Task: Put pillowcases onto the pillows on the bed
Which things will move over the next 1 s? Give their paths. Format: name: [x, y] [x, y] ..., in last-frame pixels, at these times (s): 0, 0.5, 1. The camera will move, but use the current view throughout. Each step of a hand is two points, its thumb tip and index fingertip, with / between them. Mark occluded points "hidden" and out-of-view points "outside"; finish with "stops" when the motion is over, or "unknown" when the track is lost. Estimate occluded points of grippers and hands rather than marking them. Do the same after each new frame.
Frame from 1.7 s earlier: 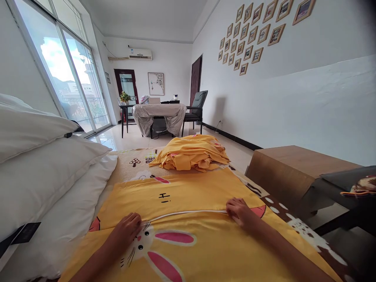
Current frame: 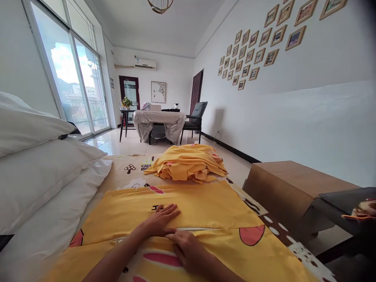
yellow rabbit-print pillowcase: [164, 244] [176, 241] [172, 240]
left hand: [178, 232]/[181, 212] [174, 209]/[174, 194] [173, 205]/[172, 194]
right hand: [175, 249]/[165, 242] outside outside

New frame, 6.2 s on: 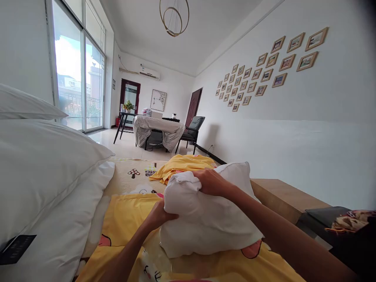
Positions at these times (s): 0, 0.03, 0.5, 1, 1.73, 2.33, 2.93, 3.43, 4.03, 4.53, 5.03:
yellow rabbit-print pillowcase: [156, 252] [155, 253] [154, 255] [163, 256] [176, 243] [170, 268] stops
white pillow: hidden hidden [218, 203] [217, 201] [229, 205] [241, 244] [244, 242] [248, 233] [253, 235] [239, 223] [243, 234]
left hand: [177, 215]/[177, 205] [176, 213]/[176, 206] [164, 206]/[164, 209] [159, 204]/[160, 206] [186, 215]/[183, 224] [202, 245]/[191, 196] [172, 208]/[174, 207] [170, 209]/[171, 211] [170, 222]/[173, 218] [173, 217]/[174, 217] [167, 201]/[170, 201]

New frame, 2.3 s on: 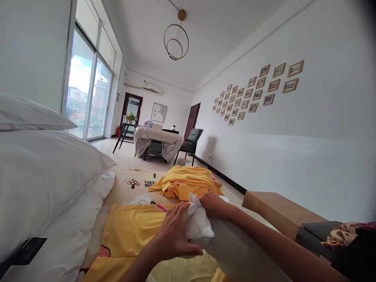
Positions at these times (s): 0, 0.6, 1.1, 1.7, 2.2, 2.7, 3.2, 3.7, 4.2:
yellow rabbit-print pillowcase: [144, 239] [144, 239] [144, 239] [144, 239] [144, 239] [144, 239] [171, 270] [161, 277] [150, 268]
white pillow: [235, 249] [240, 250] [242, 240] [246, 241] [234, 231] [238, 241] [244, 239] [235, 241] [228, 234]
left hand: [200, 251]/[190, 205] [171, 217]/[174, 216] [170, 217]/[171, 219] [170, 229]/[173, 225] [173, 225]/[174, 225] [168, 209]/[171, 209] [168, 216]/[170, 215] [158, 237]/[161, 231] [157, 221]/[158, 226]

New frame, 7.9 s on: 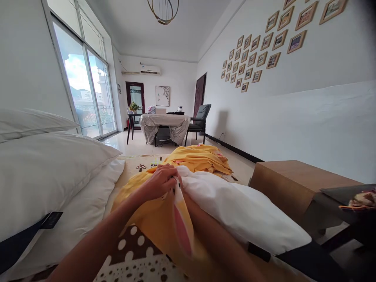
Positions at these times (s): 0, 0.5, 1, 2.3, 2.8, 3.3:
yellow rabbit-print pillowcase: [164, 219] [160, 242] [163, 241] [170, 214] [164, 214] [163, 206]
left hand: [174, 182]/[175, 186] [156, 212]/[154, 217] [169, 214]/[174, 211] [147, 195]/[146, 201] [143, 186]/[151, 188] [153, 188]/[156, 190]

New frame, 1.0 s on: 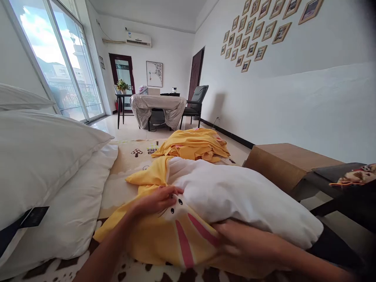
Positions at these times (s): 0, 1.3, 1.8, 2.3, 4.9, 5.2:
yellow rabbit-print pillowcase: [170, 229] [175, 200] [169, 201] [168, 193] [161, 201] [162, 206]
left hand: [175, 201]/[179, 197] [148, 183]/[146, 188] [143, 174]/[151, 175] [155, 175]/[157, 177] [147, 180]/[150, 175] unknown
right hand: [222, 248]/[213, 243] [192, 176]/[196, 176] [147, 180]/[142, 172] [166, 158]/[165, 162] [157, 172]/[155, 176] [153, 177]/[151, 181]

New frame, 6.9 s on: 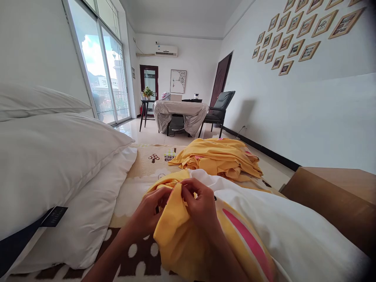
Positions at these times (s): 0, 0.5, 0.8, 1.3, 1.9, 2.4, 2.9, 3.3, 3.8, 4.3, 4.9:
yellow rabbit-print pillowcase: [185, 235] [180, 231] [179, 239] [180, 240] [181, 235] [178, 240] [186, 238] [189, 231] [180, 238] [185, 238] [182, 244]
right hand: [181, 186]/[178, 187] [175, 189]/[172, 188] [168, 196]/[164, 195] [169, 195]/[165, 197] [177, 184]/[174, 186] [169, 190]/[166, 195] [171, 191]/[166, 183] [186, 178]/[183, 182] [170, 196]/[166, 195] [171, 192]/[172, 199] [168, 197]/[166, 201]

